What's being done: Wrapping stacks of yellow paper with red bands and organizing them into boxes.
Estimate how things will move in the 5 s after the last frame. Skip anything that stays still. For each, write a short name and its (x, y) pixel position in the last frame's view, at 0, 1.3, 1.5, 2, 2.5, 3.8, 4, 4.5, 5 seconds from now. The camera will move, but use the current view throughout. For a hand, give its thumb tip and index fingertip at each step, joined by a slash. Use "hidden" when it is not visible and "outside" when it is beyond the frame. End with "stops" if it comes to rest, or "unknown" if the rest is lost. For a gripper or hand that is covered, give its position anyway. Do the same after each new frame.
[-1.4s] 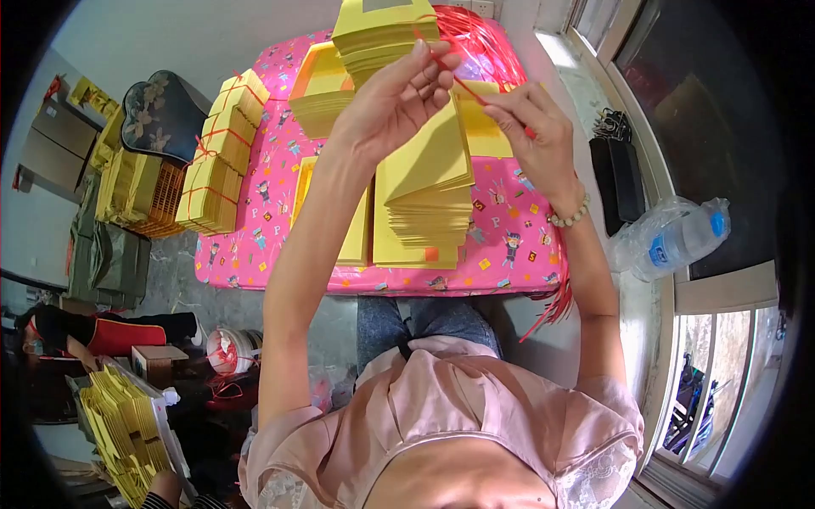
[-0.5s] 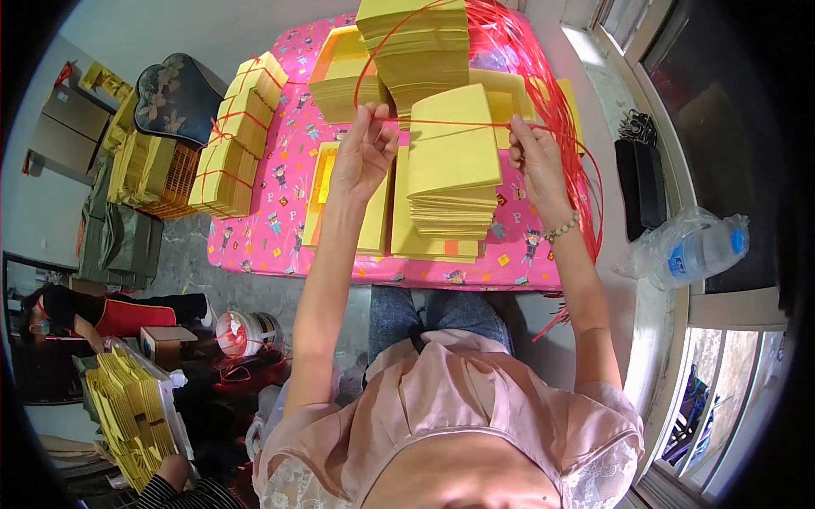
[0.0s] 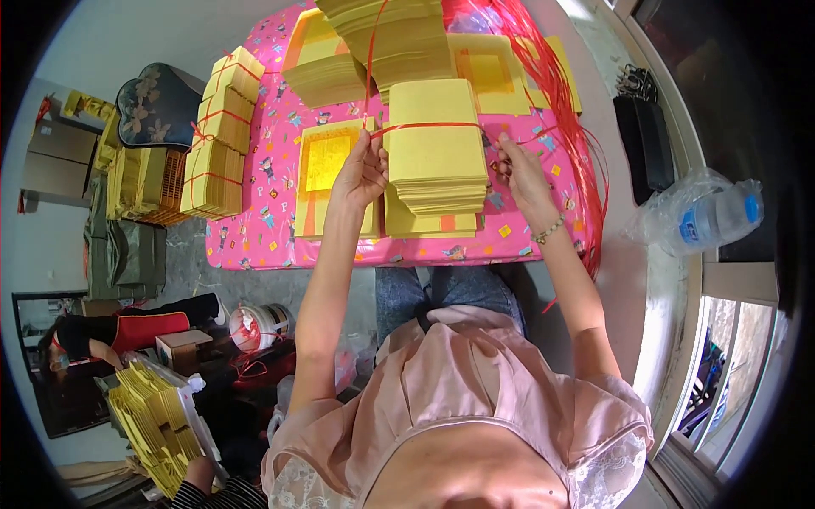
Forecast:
stack of folded yellow paper: (436, 144) (428, 146) (424, 144) (407, 144) (432, 157) (455, 161) stops
red ribbon band: (433, 125) (420, 135) (415, 136) (405, 146) (463, 83) (418, 116) (418, 117) (429, 114) (434, 111)
left hand: (360, 130)/(370, 133) (387, 146)/(401, 147) (392, 140)/(410, 139) (374, 132)/(405, 121) (349, 108)/(369, 98) (428, 128)/(421, 126) (431, 124)/(426, 120) (433, 120)/(431, 122) (432, 117)/(434, 119)
right hand: (503, 133)/(500, 149) (472, 155)/(470, 165) (475, 154)/(470, 162) (480, 136)/(470, 138) (464, 84)/(460, 86) (429, 120)/(428, 114) (426, 120)/(426, 117) (454, 109)/(461, 109) (455, 110)/(462, 112)

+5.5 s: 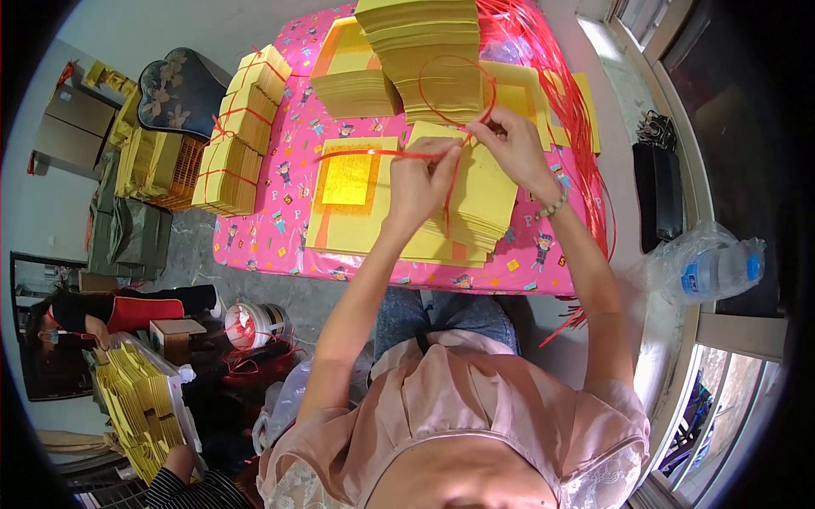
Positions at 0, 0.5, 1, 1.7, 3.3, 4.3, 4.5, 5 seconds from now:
stack of folded yellow paper: (474, 191) (472, 191) (469, 192) (450, 187) (455, 211) stops
red ribbon band: (463, 144) (465, 167) (463, 167) (456, 170) (468, 182) (458, 190) (459, 208) (463, 197)
left hand: (454, 148)/(455, 141) (452, 183)/(456, 179) (444, 179)/(446, 178) (378, 136)/(393, 136) (368, 171)/(386, 178) (406, 156)/(406, 180) (408, 162)/(413, 184) (414, 165)/(420, 169)
right hand: (470, 127)/(475, 127) (477, 138)/(482, 142) (538, 171)/(534, 174) (503, 218)/(498, 225) (481, 171)/(484, 167) (423, 152)/(415, 149) (423, 184)/(412, 173) (497, 200)/(498, 177)

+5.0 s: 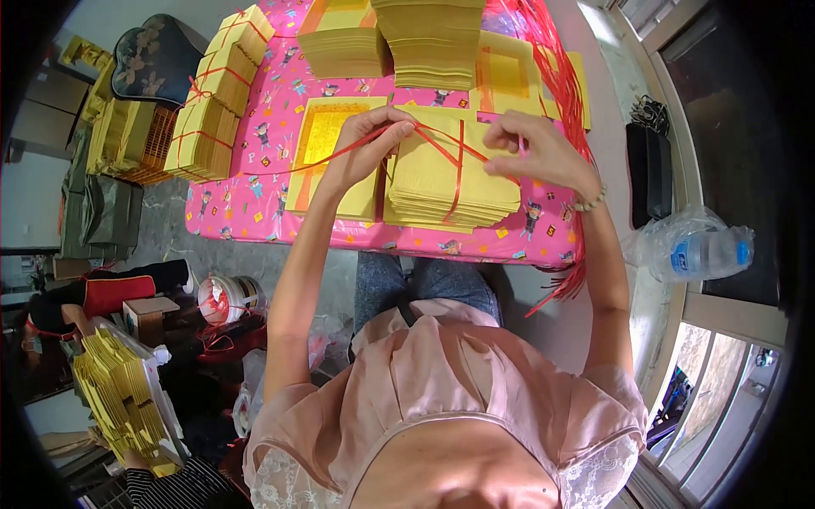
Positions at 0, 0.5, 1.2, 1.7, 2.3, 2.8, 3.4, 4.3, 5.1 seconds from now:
red ribbon band: (458, 159) (458, 150) (440, 147) (444, 152) (451, 155) (451, 157) (450, 153) (442, 166) (435, 150)
left hand: (408, 124)/(413, 129) (401, 134)/(405, 127) (381, 149)/(383, 142) (377, 145)/(384, 147) (389, 123)/(393, 127) (424, 128)/(426, 127) (423, 128)/(429, 140) (415, 156)/(417, 145) (410, 139)/(407, 130)
right hand: (493, 163)/(495, 141) (502, 145)/(502, 139) (462, 143)/(466, 141) (475, 152)/(483, 148) (480, 156)/(488, 151) (441, 132)/(437, 119) (435, 127)/(445, 119) (434, 152)/(437, 143) (421, 134)/(414, 133)

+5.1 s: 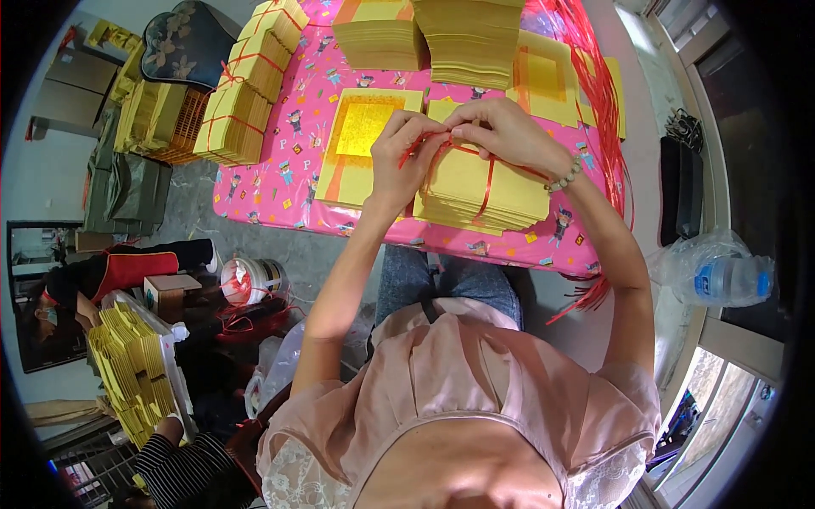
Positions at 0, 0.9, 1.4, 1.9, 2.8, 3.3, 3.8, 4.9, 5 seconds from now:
stack of folded yellow paper: (484, 182) (484, 182) (487, 168) (471, 144) (495, 150) (496, 149) (486, 160) stops
red ribbon band: (469, 149) (453, 146) (482, 152) (496, 136) (487, 156) stops
left hand: (445, 137)/(442, 127) (425, 158)/(423, 155) (456, 198)/(421, 158) (490, 209)/(446, 126) (512, 224)/(516, 182) (513, 223)/(521, 182) (487, 233)/(425, 162) (522, 221)/(417, 173) (521, 222)/(423, 172)
right hand: (456, 132)/(449, 130) (473, 133)/(480, 129) (502, 120)/(506, 117) (527, 130)/(514, 123) (542, 125)/(515, 120) (519, 133)/(515, 125) (560, 133)/(539, 118) (543, 149)/(529, 131) (543, 151)/(525, 134)

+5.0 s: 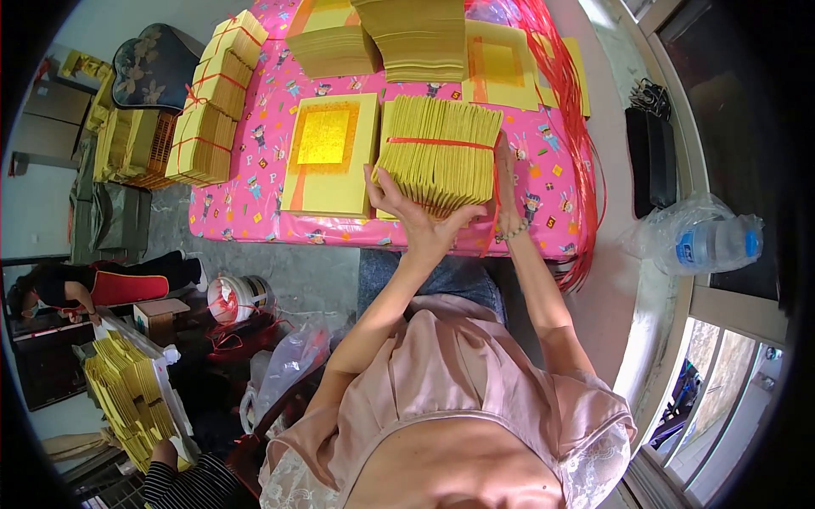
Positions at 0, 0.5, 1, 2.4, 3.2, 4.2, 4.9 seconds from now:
stack of folded yellow paper: (439, 153) (440, 154) (444, 151) (238, 163) (248, 164) (258, 46) (259, 49)
red ribbon band: (441, 143) (440, 146) (445, 141) (222, 151) (233, 153) (254, 34) (251, 33)
yellow sheet with silver foil square: (388, 117) (388, 117) (388, 117) (388, 117) (388, 117) (388, 117) (422, 158)
left hand: (484, 210)/(375, 172) (481, 213)/(372, 174) (488, 218)/(373, 182) (205, 170)/(223, 157) (236, 186)/(252, 185) (249, 72)/(255, 74) (413, 219)/(419, 196)
right hand: (500, 137)/(482, 123) (498, 155)/(482, 143) (491, 162)/(473, 158) (461, 182)/(454, 162) (471, 204)/(467, 191) (456, 219)/(452, 207) (458, 227)/(458, 203)

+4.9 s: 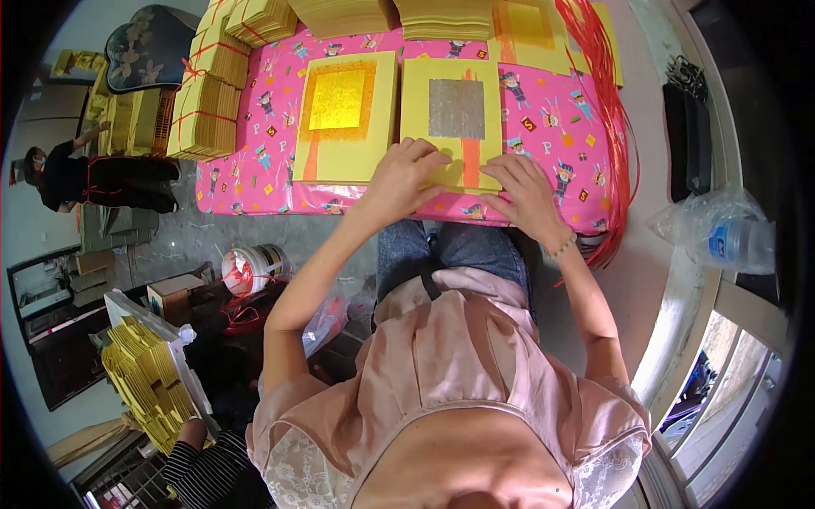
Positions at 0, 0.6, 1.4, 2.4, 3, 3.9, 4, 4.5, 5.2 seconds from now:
yellow sheet with silver foil square: (451, 121) (451, 121) (450, 121) (453, 90) (454, 90) (454, 89) stops
left hand: (439, 186)/(446, 161) (442, 185)/(445, 168) (446, 179)/(441, 171) (472, 153)/(473, 108) (474, 130)/(470, 88) (482, 139)/(465, 98) (482, 140)/(466, 99) (485, 157)/(464, 99) (473, 161)/(440, 98)
right hand: (487, 196)/(487, 170) (487, 182)/(489, 176) (486, 179)/(489, 174) (489, 72)/(494, 73) (451, 60)/(452, 57) (453, 64)/(451, 57) (455, 66)/(452, 57) (480, 143)/(470, 104) (472, 143)/(462, 108)

